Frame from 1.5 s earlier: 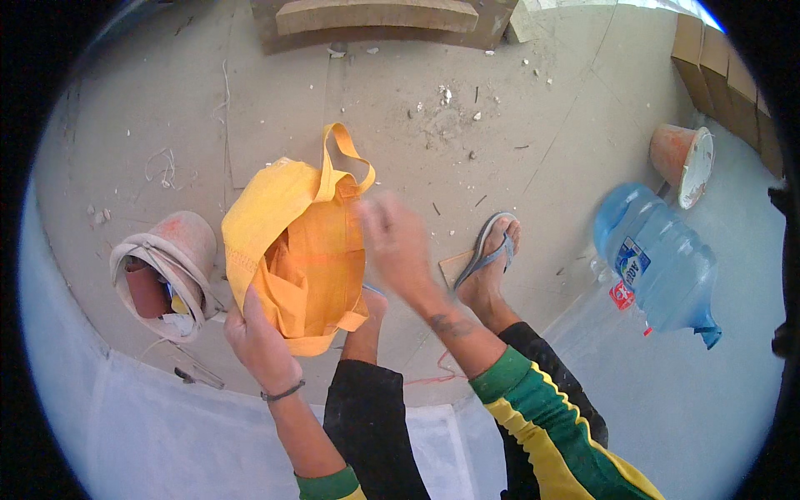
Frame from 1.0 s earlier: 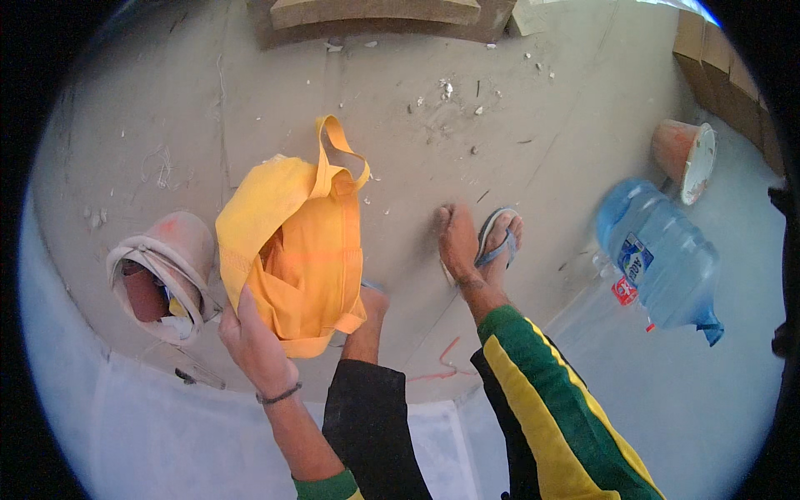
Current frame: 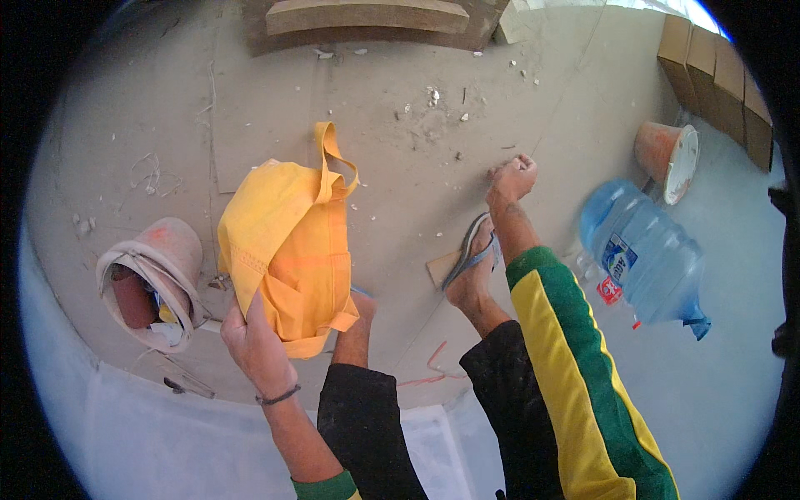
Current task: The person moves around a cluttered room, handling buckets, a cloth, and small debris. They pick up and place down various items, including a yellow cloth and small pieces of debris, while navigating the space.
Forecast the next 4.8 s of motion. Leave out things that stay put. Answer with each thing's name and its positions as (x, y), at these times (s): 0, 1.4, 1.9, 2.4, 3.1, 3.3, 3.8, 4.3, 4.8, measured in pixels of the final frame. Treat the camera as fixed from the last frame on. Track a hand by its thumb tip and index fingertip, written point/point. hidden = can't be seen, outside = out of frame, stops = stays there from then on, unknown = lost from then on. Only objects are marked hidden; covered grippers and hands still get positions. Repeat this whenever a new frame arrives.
yellow cloth bag: (288, 252) (281, 263) (280, 257) (275, 257) (421, 441) (377, 464) (320, 387) (378, 376) (271, 290)
large wooden plastering float: (369, 21) (369, 21) (369, 21) (369, 21) (369, 21) (369, 21) (369, 21) (347, 217) (320, 390)
left hand: (249, 287)/(260, 276) (241, 295)/(252, 282) (230, 294)/(211, 266) (219, 312)/(221, 288) outside/(295, 472) (332, 499)/(311, 472) (353, 459)/(322, 441) (320, 392)/(341, 359) (293, 436)/(304, 416)
right hand: (513, 160)/(517, 160) (453, 151)/(449, 154) (361, 190)/(370, 190) (456, 112)/(462, 124) (424, 425)/(410, 395) outside (392, 29)/outside (414, 274)/(357, 125) (328, 323)/(327, 269)

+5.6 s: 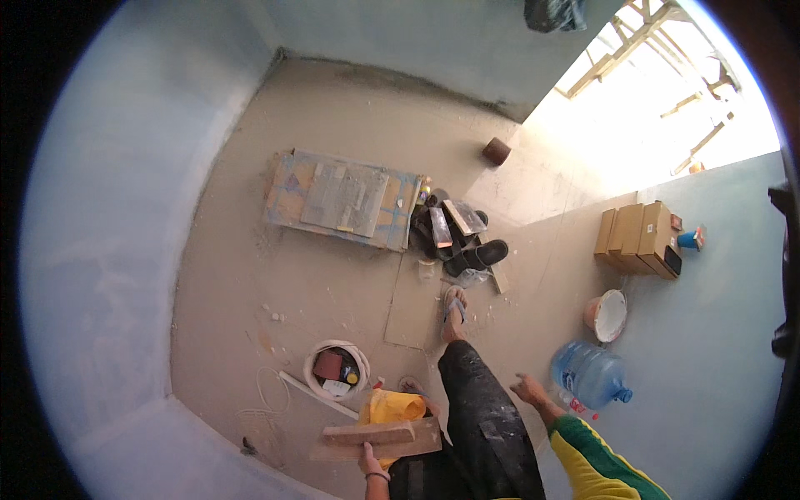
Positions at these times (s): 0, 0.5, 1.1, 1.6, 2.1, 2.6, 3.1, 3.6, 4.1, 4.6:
yellow cloth bag: (394, 407) (441, 406) (425, 349) (407, 341) (397, 337) (404, 339) (401, 333) (400, 337) stops
large wooden plastering float: (375, 439) (433, 438) (422, 391) (392, 371) (387, 371) (390, 370) (388, 367) (392, 369) stops
small sanding block: (440, 226) (438, 224) (405, 276) (391, 280) stops
wooden block with wide sandpaper sheet: (464, 217) (464, 217) (464, 217) (464, 210) (371, 291) (359, 291) stops
black slide sandal: (459, 237) (459, 237) (459, 237) (459, 237) (459, 237) (459, 237) (459, 253) (408, 233) (392, 200) (382, 200)
left hand: (366, 442)/(368, 443) (433, 431)/(434, 443) (430, 386)/(421, 400) (398, 370)/(391, 379) (394, 369)/(385, 376) (395, 367)/(388, 376) (396, 365)/(391, 373) (401, 369)/(396, 374) (402, 374)/(399, 381) (397, 375)/(393, 384)
right hand: (511, 386)/(517, 375) (435, 242)/(448, 224) (413, 274)/(423, 254) (473, 221)/(475, 216) (389, 297)/(393, 295) (446, 252)/(460, 236) (467, 243)/(473, 245) (409, 235)/(413, 229) (411, 203)/(409, 201) (405, 201)/(412, 196)

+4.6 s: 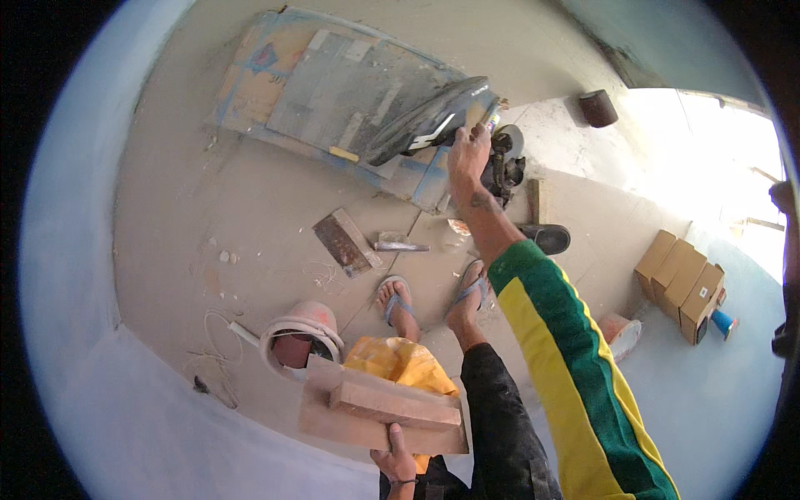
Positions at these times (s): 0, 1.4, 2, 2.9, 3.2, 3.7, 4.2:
yellow cloth bag: (400, 364) (394, 363) (387, 366) (379, 365) (385, 363) (389, 349) (388, 347)
large wooden plastering float: (385, 407) (383, 410) (378, 409) (370, 409) (372, 411) (364, 392) (362, 386)
black slide sandal: (538, 239) (524, 251) (303, 153) (361, 110) stops
dark strapped sandal: (506, 156) (513, 191) (285, 104) (313, 88) stops
dark strapped sandal: (480, 181) (480, 181) (480, 181) (480, 181) (480, 181) (499, 217) (442, 178)
left hand: (395, 426)/(385, 423) (399, 426)/(386, 421) (390, 426)/(387, 423) (375, 425)/(374, 425) (375, 425)/(372, 423) (364, 406)/(363, 408) (368, 400)/(368, 400)
right hand: (464, 132)/(475, 127) (532, 209)/(535, 205) (294, 86)/(297, 96) (430, 67)/(434, 56) (512, 172)/(520, 159) (508, 212)/(517, 179) (463, 136)/(466, 144)

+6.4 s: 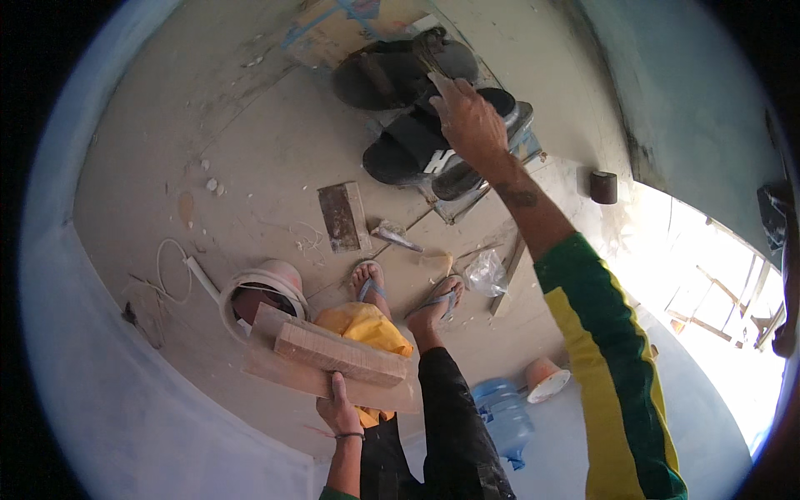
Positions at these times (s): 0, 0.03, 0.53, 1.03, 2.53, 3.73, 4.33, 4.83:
yellow cloth bag: (364, 327) (364, 328) (361, 327) (364, 327) (350, 331) (361, 361) (338, 411) (662, 409)
large wooden plastering float: (334, 359) (334, 359) (332, 360) (330, 360) (313, 372) (298, 388) (234, 407) (706, 366)
beige notched floor tile: (431, 260) (431, 260) (431, 260) (431, 260) (431, 260) (500, 359) (526, 449) (514, 440)
left hand: (337, 375)/(331, 374) (336, 374)/(331, 374) (336, 373)/(338, 378) (333, 372)/(333, 375) (308, 380)/(290, 378) (300, 405)/(292, 391) (228, 447)/(205, 398) (714, 381)/(710, 351)
right hand: (436, 102)/(439, 85) (435, 99)/(437, 84) (415, 106)/(417, 74) (503, 260)/(520, 245) (488, 184)/(500, 175) (551, 424)/(552, 405) (537, 495)/(534, 487) (544, 483)/(535, 482)

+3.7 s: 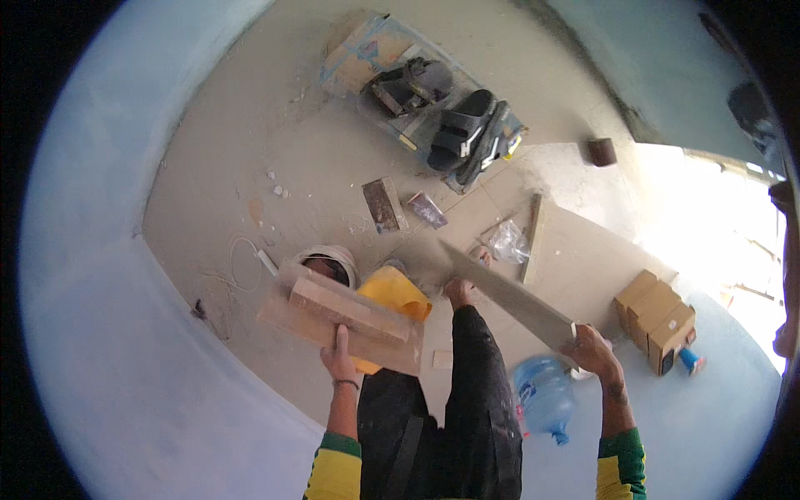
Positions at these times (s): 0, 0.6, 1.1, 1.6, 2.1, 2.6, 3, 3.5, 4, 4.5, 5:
yellow cloth bag: (394, 296) (363, 293) (647, 294) (761, 251) (777, 234) (782, 269) (777, 291) (756, 337) (733, 380) (694, 425) (658, 458)
large wooden plastering float: (344, 319) (293, 274) (672, 237) (750, 282) (769, 264) (776, 285) (771, 307) (751, 346) (730, 382) (694, 424) (660, 459)
beige notched floor tile: (512, 297) (554, 398) (546, 398) (612, 368) (666, 318) (694, 313) (717, 302) (717, 329) (716, 353) (714, 372) (663, 428)
left hand: (343, 326)/(339, 326) (282, 297)/(273, 278) (684, 246)/(659, 213) (754, 279)/(751, 260) (772, 261)/(770, 246) (780, 281)/(778, 271) (774, 304)/(773, 296) (754, 343)/(754, 337) (734, 379)/(734, 375) (699, 422)/(697, 418) (664, 459)/(664, 455)
right hand: (564, 353)/(565, 338) (565, 445)/(564, 439) (577, 440)/(568, 442) (651, 415)/(644, 415) (709, 350)/(699, 355) (735, 322)/(729, 322) (751, 314)/(746, 314) (746, 313)/(743, 311) (743, 335)/(742, 332) (726, 380)/(726, 375) (677, 436)/(675, 435)

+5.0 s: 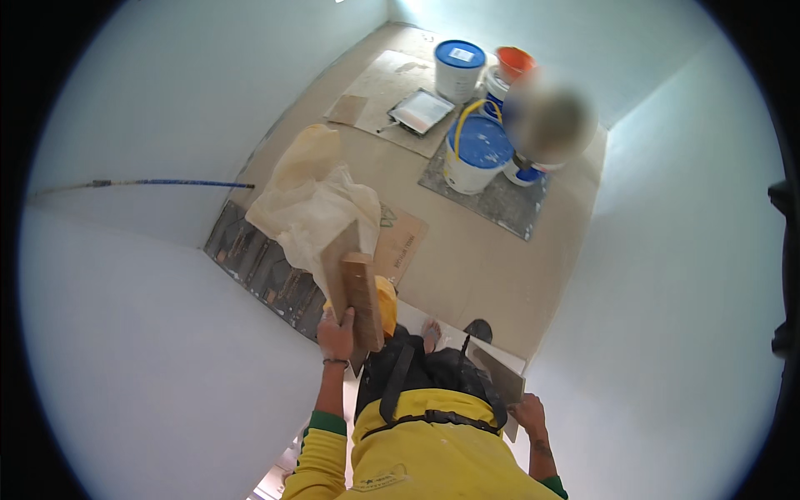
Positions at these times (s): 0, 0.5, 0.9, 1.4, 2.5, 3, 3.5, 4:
yellow cloth bag: (384, 304) (312, 216) (293, 158) hidden hidden hidden hidden (400, 3)
large wooden plastering float: (354, 296) (287, 214) (271, 152) (274, 118) hidden hidden outside outside
beige notched floor tile: (498, 376) (413, 127) (358, 18) outside outside outside outside (317, 3)
left hand: (350, 310)/(337, 307) (285, 218)/(278, 229) (269, 152)/(261, 164) (272, 115)/(265, 125) (326, 30)/(323, 38) (380, 2)/(379, 8) outside outside
right hand: (508, 408)/(515, 405) (456, 154)/(463, 157) (404, 29)/(409, 34) outside outside outside outside outside

